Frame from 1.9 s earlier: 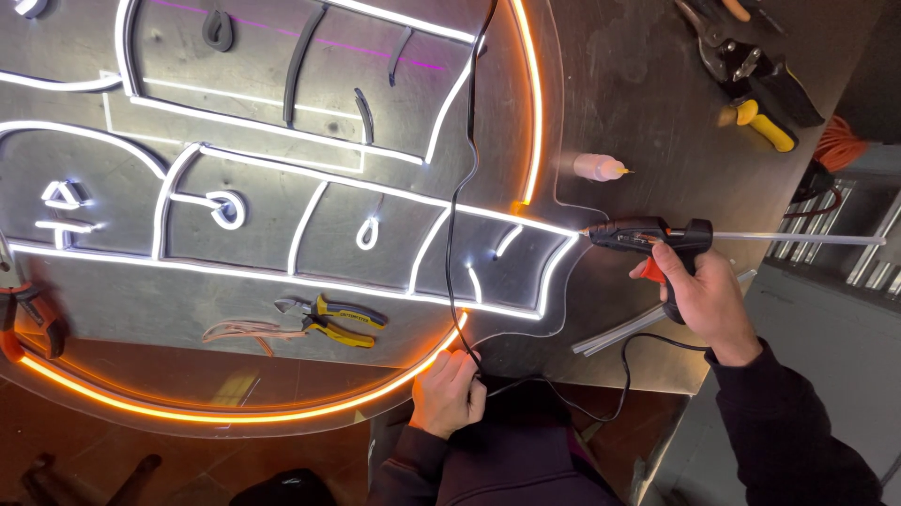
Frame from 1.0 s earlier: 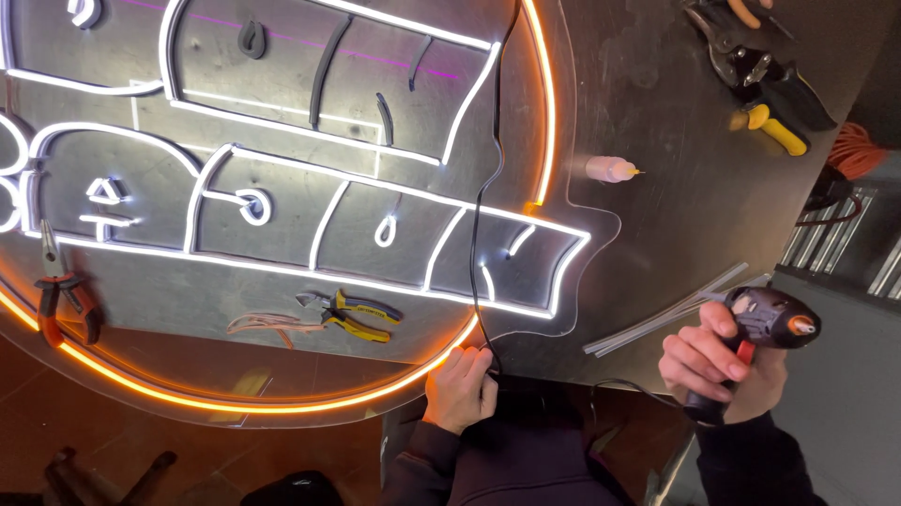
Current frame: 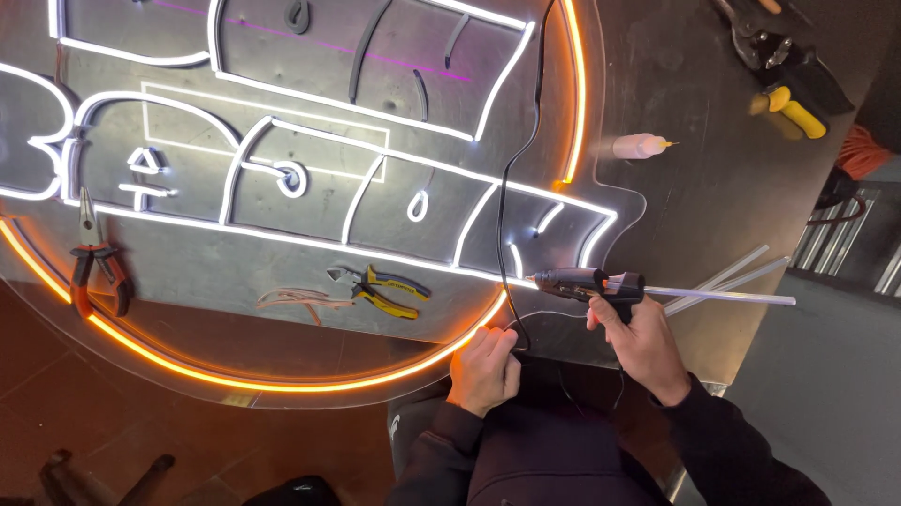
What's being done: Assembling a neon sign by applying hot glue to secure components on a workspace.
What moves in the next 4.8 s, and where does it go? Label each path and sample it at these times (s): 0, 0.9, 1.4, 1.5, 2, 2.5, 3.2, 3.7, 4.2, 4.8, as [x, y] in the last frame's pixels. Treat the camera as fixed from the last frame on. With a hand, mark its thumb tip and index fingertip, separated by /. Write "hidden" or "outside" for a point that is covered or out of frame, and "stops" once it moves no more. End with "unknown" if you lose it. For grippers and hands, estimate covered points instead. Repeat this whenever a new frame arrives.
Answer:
left hand: [509, 354]/[513, 337] [509, 355]/[514, 335] [509, 355]/[516, 337] [508, 357]/[516, 340] [504, 364]/[511, 343] [503, 364]/[510, 345] [506, 365]/[514, 345] [503, 363]/[510, 341] [522, 366]/[525, 346] [531, 365]/[531, 348]
right hand: [593, 296]/[592, 307] [586, 295]/[593, 318] [594, 298]/[580, 315] [593, 299]/[582, 317] [594, 299]/[592, 293] [595, 292]/[596, 297] [599, 293]/[595, 293] [594, 294]/[595, 289] [579, 296]/[590, 283] [557, 286]/[580, 271]

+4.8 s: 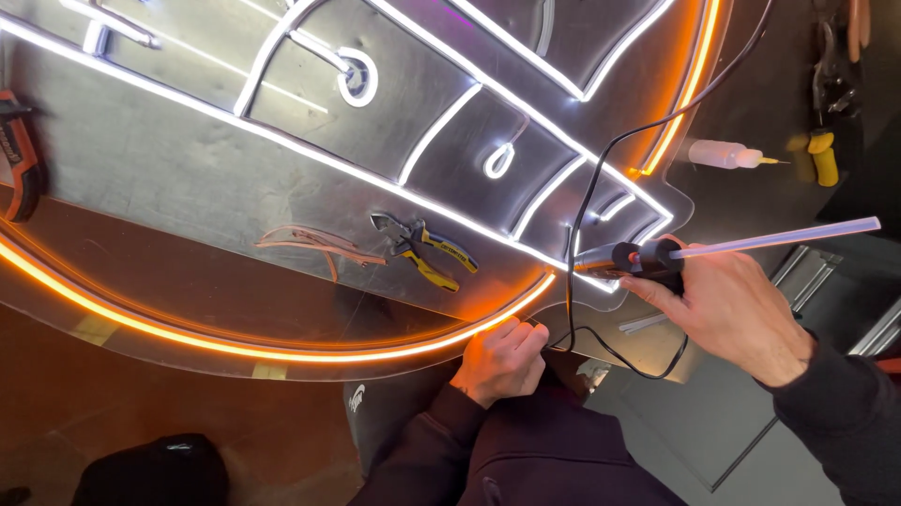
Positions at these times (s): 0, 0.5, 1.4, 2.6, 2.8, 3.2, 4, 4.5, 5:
right hand: [624, 285]/[640, 273] [616, 275]/[643, 263] [602, 265]/[645, 257] [600, 264]/[645, 252] [600, 264]/[641, 251] [604, 266]/[651, 256] [604, 260]/[648, 259] [613, 263]/[649, 258] [607, 263]/[634, 253]

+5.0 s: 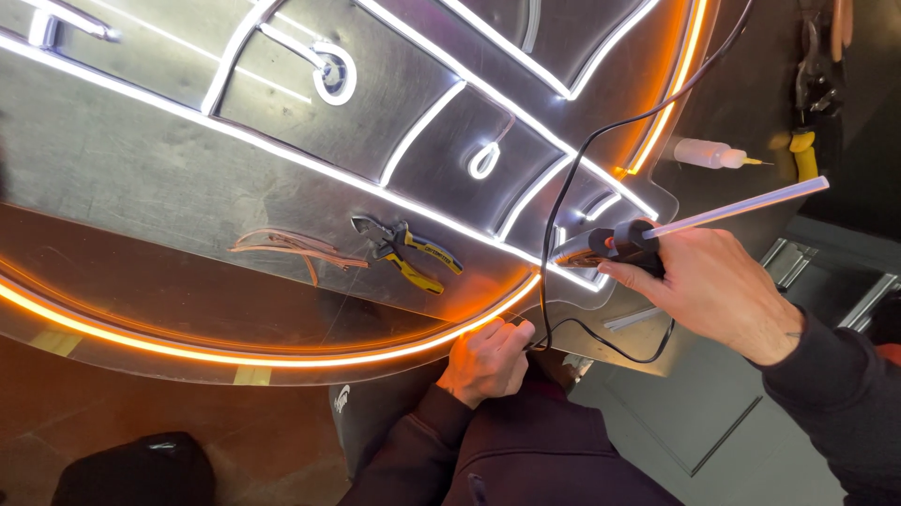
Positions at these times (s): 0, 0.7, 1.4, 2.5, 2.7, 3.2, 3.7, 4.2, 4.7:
right hand: [599, 270]/[624, 260] [625, 291]/[637, 286] [620, 299]/[618, 298] [618, 305]/[625, 305] [618, 305]/[621, 308] [617, 309]/[615, 311] [613, 308]/[614, 308] [616, 309]/[614, 312] [621, 301]/[615, 304]

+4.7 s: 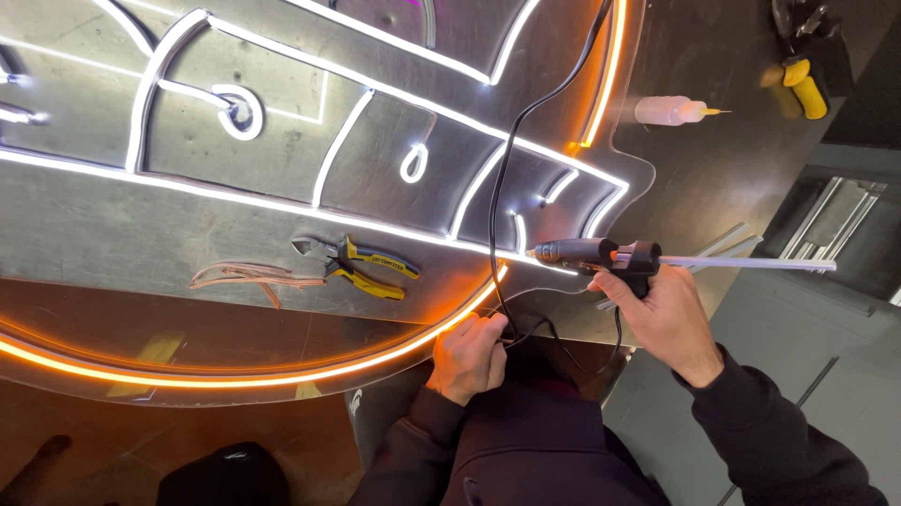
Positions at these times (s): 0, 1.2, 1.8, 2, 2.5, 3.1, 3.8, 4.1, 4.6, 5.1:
left hand: [497, 339]/[503, 316] [495, 340]/[504, 316] [495, 328]/[498, 304] [485, 325]/[488, 310] [482, 323]/[485, 313] [482, 325]/[484, 316] stops
right hand: [599, 275]/[599, 278] [614, 273]/[610, 283] [713, 227]/[632, 238] [647, 227]/[619, 221] [597, 193]/[605, 199] [588, 184]/[592, 178] [588, 188]/[594, 179] [584, 191]/[596, 183] [576, 184]/[587, 181] [572, 185]/[586, 182]

